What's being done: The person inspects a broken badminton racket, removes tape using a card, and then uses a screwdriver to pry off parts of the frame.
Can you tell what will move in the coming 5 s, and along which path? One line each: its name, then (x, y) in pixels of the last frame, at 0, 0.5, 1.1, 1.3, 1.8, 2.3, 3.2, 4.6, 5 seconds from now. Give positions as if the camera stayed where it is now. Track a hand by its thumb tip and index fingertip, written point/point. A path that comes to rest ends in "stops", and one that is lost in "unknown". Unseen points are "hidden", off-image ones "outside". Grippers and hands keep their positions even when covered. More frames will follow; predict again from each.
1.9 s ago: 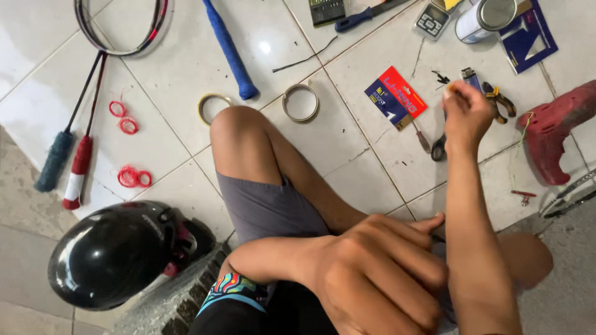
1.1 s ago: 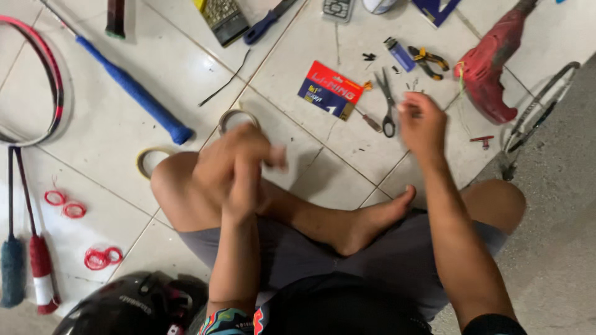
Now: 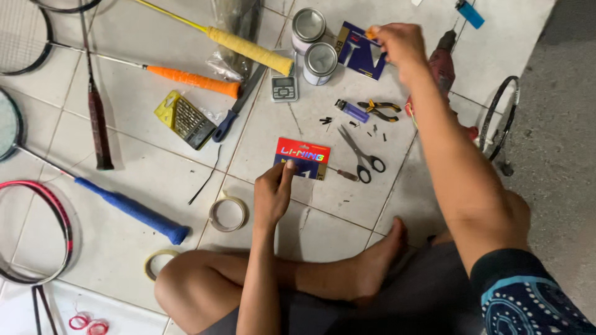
red and blue Li-Ning card: (302, 158) (301, 167) (300, 164) (300, 163) (300, 166) (302, 167) (302, 165) (298, 159) (295, 179)
small thin screwdriver with brown handle: (341, 172) (341, 172) (337, 171) (334, 166) (333, 172) (329, 180) (334, 178) (339, 179) (341, 191)
left hand: (290, 162)/(292, 184) (266, 167)/(261, 199) (273, 184)/(271, 166) (279, 185)/(273, 169) (290, 186)/(276, 162) (286, 188)/(275, 161) (285, 186)/(274, 159) (301, 185)/(292, 166) (300, 206)/(293, 189)
right hand: (374, 30)/(372, 34) (393, 85)/(391, 78) (332, 178)/(332, 167) (337, 175)/(333, 169) (343, 180)/(333, 174) (338, 187)/(323, 184) (340, 184)/(329, 183) (344, 187)/(335, 187) (343, 199)/(344, 202)

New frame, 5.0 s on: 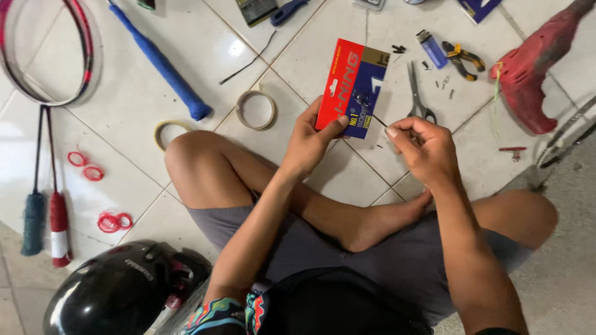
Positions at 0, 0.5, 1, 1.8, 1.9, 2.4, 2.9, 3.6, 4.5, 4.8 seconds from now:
red and blue Li-Ning card: (353, 88) (353, 94) (359, 103) (351, 92) (348, 90) (349, 94) (352, 93) (353, 92) (353, 92) (358, 94)
small thin screwdriver with brown handle: (387, 128) (392, 129) (391, 125) (389, 131) (398, 124) (389, 114) (383, 121) (385, 125) (380, 126) (386, 136)
left hand: (348, 117)/(347, 98) (353, 119)/(345, 97) (355, 128)/(350, 106) (345, 118)/(346, 104) (342, 117)/(343, 105) (348, 120)/(347, 107) (351, 122)/(351, 108) (351, 118)/(352, 107) (352, 120)/(353, 120) (356, 121)/(351, 131)
right hand: (392, 130)/(391, 134) (398, 131)/(391, 127) (396, 126)/(390, 123) (401, 134)/(387, 125) (408, 132)/(396, 117) (403, 130)/(393, 118) (395, 134)/(383, 121) (401, 134)/(388, 125) (383, 130)/(380, 123) (388, 134)/(379, 148)

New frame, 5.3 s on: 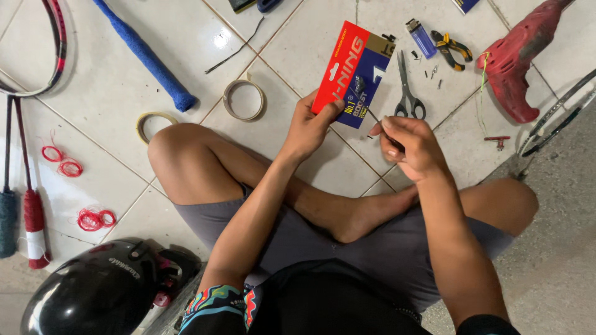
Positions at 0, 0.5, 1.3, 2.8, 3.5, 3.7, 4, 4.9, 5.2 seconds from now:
red and blue Li-Ning card: (354, 74) (350, 83) (348, 84) (341, 87) (344, 87) (343, 86) (344, 87) (345, 85) (345, 82)
small thin screwdriver with brown handle: (381, 124) (384, 111) (386, 110) (386, 104) (366, 108) (364, 101) (361, 106) (360, 111) (366, 103)
left hand: (351, 99)/(344, 108) (337, 106)/(343, 82) (337, 104)/(341, 94) (328, 93)/(324, 70) (322, 102)/(322, 77) stops
right hand: (384, 122)/(371, 129) (394, 116)/(384, 109) (400, 111)/(386, 107) (399, 113)/(389, 102) (381, 115)/(366, 107) (377, 110)/(362, 101) (375, 115)/(364, 107) (373, 114)/(363, 107) (376, 110)/(366, 102)

